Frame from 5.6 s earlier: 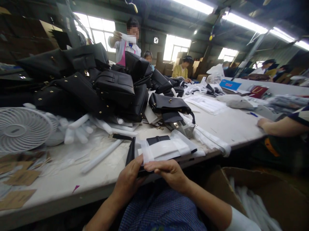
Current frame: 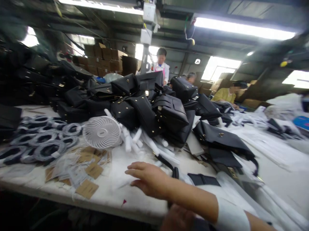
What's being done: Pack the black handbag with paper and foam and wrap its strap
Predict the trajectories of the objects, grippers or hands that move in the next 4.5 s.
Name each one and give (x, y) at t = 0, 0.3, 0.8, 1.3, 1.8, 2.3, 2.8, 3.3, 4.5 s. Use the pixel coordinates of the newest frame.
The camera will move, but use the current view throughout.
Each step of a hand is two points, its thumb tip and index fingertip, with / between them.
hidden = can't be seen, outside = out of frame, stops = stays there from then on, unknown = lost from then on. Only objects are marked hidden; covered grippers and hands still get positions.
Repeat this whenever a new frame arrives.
black handbag with white paper wrapping: hidden (210, 200) (216, 202) (218, 205) (218, 204) (220, 203) (221, 204) (222, 203) (219, 202)
translucent white paper strip: hidden (199, 214) (196, 210) (199, 218) (201, 226) outside (203, 218) (202, 205) (197, 199)
right hand: (131, 184)/(125, 172) (210, 206)/(204, 201) (213, 228)/(206, 219) outside/(209, 217) (214, 226)/(207, 209) (214, 226)/(206, 209) (212, 226)/(207, 207) (213, 228)/(209, 211) (206, 221)/(206, 213)

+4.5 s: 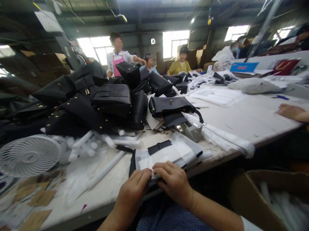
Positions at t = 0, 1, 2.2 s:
left hand: (144, 179)/(152, 174) (143, 196)/(150, 184) (142, 195)/(150, 185)
right hand: (156, 177)/(153, 172) (145, 221)/(145, 200) outside/(159, 209)

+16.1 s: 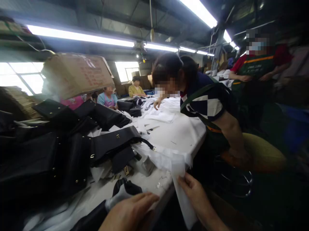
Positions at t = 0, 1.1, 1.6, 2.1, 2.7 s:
stack of white paper strips: (183, 191) (170, 187) (162, 181) (156, 181) (154, 180)
left hand: (152, 212)/(164, 201) (145, 156)/(141, 156) (143, 151)/(138, 151) (146, 155)/(142, 154) (138, 156)/(137, 147)
right hand: (176, 176)/(173, 175) (165, 174)/(161, 169) (157, 177)/(156, 173) (151, 171)/(148, 163) (158, 203)/(153, 197)

